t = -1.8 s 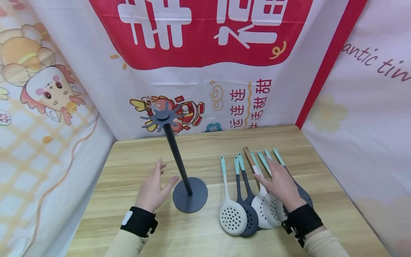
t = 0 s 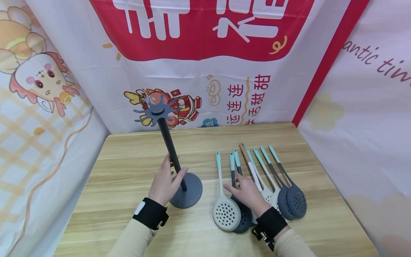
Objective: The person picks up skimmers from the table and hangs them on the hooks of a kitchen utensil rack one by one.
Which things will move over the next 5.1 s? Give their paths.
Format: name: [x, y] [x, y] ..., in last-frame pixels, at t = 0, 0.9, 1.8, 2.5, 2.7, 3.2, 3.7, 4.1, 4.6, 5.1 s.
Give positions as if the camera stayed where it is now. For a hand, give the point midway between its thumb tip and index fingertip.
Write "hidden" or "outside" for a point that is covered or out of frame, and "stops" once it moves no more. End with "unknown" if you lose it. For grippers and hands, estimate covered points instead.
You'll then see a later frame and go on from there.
left hand: [177, 158] [178, 154] [177, 153] [177, 152] [176, 152] stops
right hand: [227, 177] [219, 181] [214, 185] [214, 184] [214, 184] [215, 184] [217, 184] [216, 185] [217, 181] [216, 175]

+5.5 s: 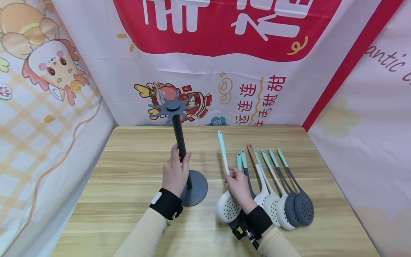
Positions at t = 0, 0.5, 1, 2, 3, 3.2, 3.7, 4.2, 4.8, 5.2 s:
white skimmer with mint handle: [229, 178] [228, 169] [225, 162] [219, 157] [215, 158] [215, 159] [212, 159] [210, 158] [206, 159] [205, 158]
right hand: [224, 170] [223, 163] [220, 160] [214, 160] [211, 161] [211, 161] [207, 161] [205, 162] stops

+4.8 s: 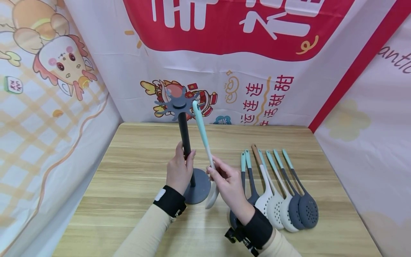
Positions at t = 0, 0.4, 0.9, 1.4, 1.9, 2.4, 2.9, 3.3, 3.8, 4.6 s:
white skimmer with mint handle: [211, 158] [210, 156] [210, 154] [208, 152] [206, 151] [204, 150] stops
right hand: [206, 161] [206, 159] [207, 157] [204, 156] [201, 155] [198, 155] [198, 156] [197, 159] [198, 159] [201, 161]

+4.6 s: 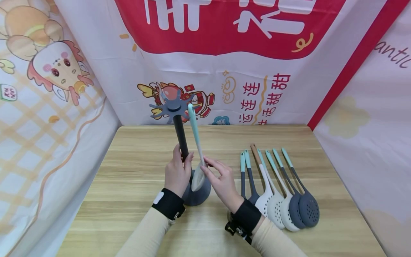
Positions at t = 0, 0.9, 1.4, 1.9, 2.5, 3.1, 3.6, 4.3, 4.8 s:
left hand: [186, 148] [185, 148] [185, 148] [185, 148] [186, 148] [185, 148] [185, 148] [187, 150] [190, 156]
right hand: [199, 162] [219, 165] [239, 162] [267, 164] [292, 176] [296, 180] stops

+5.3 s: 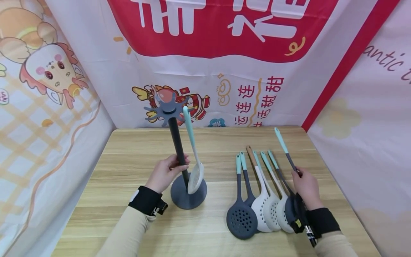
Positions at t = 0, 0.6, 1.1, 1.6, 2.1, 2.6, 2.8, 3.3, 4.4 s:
dark gray utensil rack: [180, 156] [181, 156] [184, 157] [188, 158] [192, 158] [192, 157] [193, 157] [193, 158] [196, 160]
white skimmer with mint handle: [195, 154] [196, 154] [199, 153] [203, 150] [205, 146] stops
dark gray skimmer with mint handle: [299, 173] [283, 162] [274, 159] [270, 158] [266, 159] [260, 162] [258, 162] [254, 164] [249, 165]
left hand: [185, 162] [185, 162] [188, 163] [192, 164] [196, 162] [197, 162] [196, 162] [195, 157] [198, 162]
right hand: [291, 169] [277, 159] [268, 157] [264, 158] [260, 159] [255, 162] [253, 162] [250, 164] [245, 166]

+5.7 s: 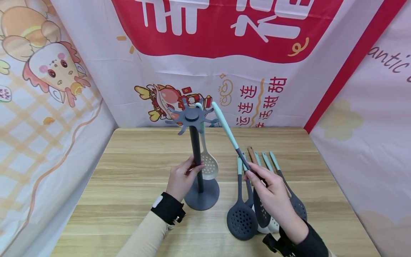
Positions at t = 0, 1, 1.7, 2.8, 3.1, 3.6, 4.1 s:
dark gray skimmer with mint handle: [249, 167] [245, 170] [237, 170] [223, 165] [220, 163] [218, 161] [215, 159]
right hand: [243, 167] [239, 169] [233, 170] [217, 170] [214, 168] [212, 167] [209, 165]

